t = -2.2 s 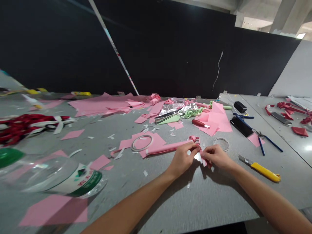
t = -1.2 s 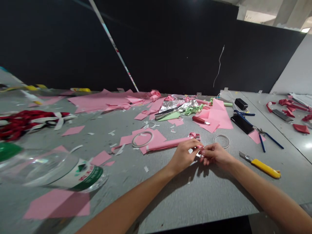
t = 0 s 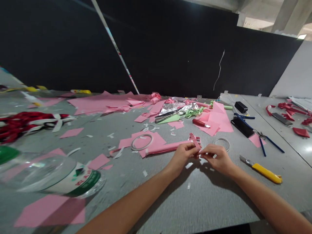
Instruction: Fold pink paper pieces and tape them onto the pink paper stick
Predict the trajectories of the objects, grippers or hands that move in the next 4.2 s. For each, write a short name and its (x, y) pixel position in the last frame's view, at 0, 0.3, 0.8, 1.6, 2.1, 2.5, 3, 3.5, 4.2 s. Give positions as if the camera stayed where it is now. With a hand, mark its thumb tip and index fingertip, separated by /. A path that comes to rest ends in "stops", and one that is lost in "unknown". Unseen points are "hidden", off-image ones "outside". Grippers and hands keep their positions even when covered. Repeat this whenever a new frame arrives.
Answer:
small pink paper strip: (196, 144) (196, 144) (193, 145) (194, 146) (194, 146) (196, 150) (198, 152) (197, 149) (198, 154)
left hand: (202, 148)/(200, 153) (203, 148)/(201, 153) (202, 147)/(200, 153) (201, 147)/(202, 153) (201, 145)/(201, 153) (203, 150)/(203, 161) (204, 153)/(205, 161) (202, 150)/(205, 156) (205, 153)/(208, 157)
right hand: (200, 156)/(197, 157) (200, 154)/(199, 156) (200, 156)/(200, 154) (202, 151)/(203, 152) (207, 148)/(205, 150) (207, 149)/(203, 151) (207, 148)/(204, 151) (205, 147)/(204, 151) (205, 147)/(204, 150)

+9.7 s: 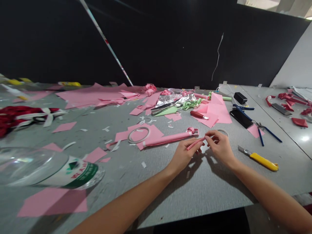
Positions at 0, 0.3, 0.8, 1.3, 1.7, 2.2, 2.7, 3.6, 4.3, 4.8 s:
small pink paper strip: (195, 142) (196, 143) (195, 142) (195, 141) (194, 137) (190, 134) (194, 136) (199, 138) (199, 140) (202, 138)
left hand: (204, 142)/(205, 149) (205, 143)/(206, 149) (203, 141)/(205, 147) (202, 140)/(205, 146) (199, 137)/(200, 143) (195, 133)/(197, 135) (197, 136)/(198, 142) (202, 139)/(200, 144) (198, 137)/(199, 139) (199, 138)/(205, 133)
right hand: (206, 137)/(204, 137) (206, 137)/(204, 137) (206, 137)/(204, 137) (204, 137)/(203, 140) (205, 138)/(205, 141) (211, 134)/(211, 136) (208, 138)/(203, 137) (200, 145)/(200, 146) (200, 147)/(202, 148) (205, 138)/(206, 138)

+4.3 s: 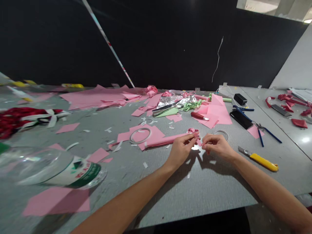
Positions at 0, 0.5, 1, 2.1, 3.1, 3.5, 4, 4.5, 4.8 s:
left hand: (198, 138)/(200, 140) (200, 138)/(206, 134) (198, 139)/(201, 133) (194, 142)/(202, 139) (196, 145)/(204, 143) (196, 144)/(203, 142) (196, 145)/(202, 144) (201, 142)/(201, 144) (203, 142)/(203, 144)
right hand: (201, 147)/(202, 148) (205, 139)/(206, 139) (206, 137)/(203, 141) (202, 142)/(203, 145) (202, 142)/(204, 144) (201, 143)/(201, 144) (201, 144)/(201, 146) (202, 140)/(204, 142) (202, 142)/(204, 143)

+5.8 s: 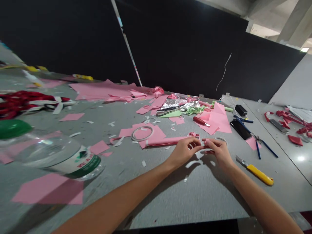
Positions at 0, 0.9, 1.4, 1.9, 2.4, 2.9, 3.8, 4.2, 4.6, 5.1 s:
small pink paper strip: (204, 140) (202, 144) (202, 146) (209, 138) (212, 137) (217, 133) (208, 141) (207, 142) stops
pink paper stick: (172, 141) (172, 141) (172, 141) (172, 141) (172, 142) (182, 139) (182, 139) (174, 136) (181, 142) (175, 143)
left hand: (204, 145)/(202, 147) (200, 146)/(202, 144) (201, 147)/(202, 146) (195, 136)/(196, 138) (194, 143)/(195, 136) (196, 146)/(199, 144) (193, 140)/(200, 138) (197, 147)/(198, 140) (200, 155)/(201, 143) (202, 154)/(202, 145)
right hand: (206, 140)/(202, 143) (203, 145)/(202, 145) (201, 147)/(200, 149) (209, 140)/(209, 141) (211, 137)/(210, 141) (214, 135)/(216, 134) (204, 145)/(205, 145) (207, 146)/(203, 147) stops

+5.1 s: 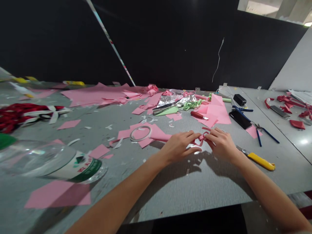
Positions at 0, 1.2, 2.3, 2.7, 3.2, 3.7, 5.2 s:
small pink paper strip: (204, 135) (201, 140) (209, 131) (207, 135) (203, 139) (200, 139) (198, 140)
pink paper stick: (173, 138) (169, 135) (160, 156) (160, 159) stops
left hand: (202, 147)/(201, 138) (197, 145)/(198, 139) (198, 147)/(196, 144) (198, 145)/(194, 145) (198, 144)/(196, 143) (203, 143)/(196, 143) (196, 139)/(200, 139)
right hand: (206, 138)/(204, 141) (202, 145)/(200, 143) (206, 135)/(208, 136) (206, 135)/(209, 136) (201, 137)/(204, 139) (200, 139)/(201, 139) (200, 143)/(200, 142)

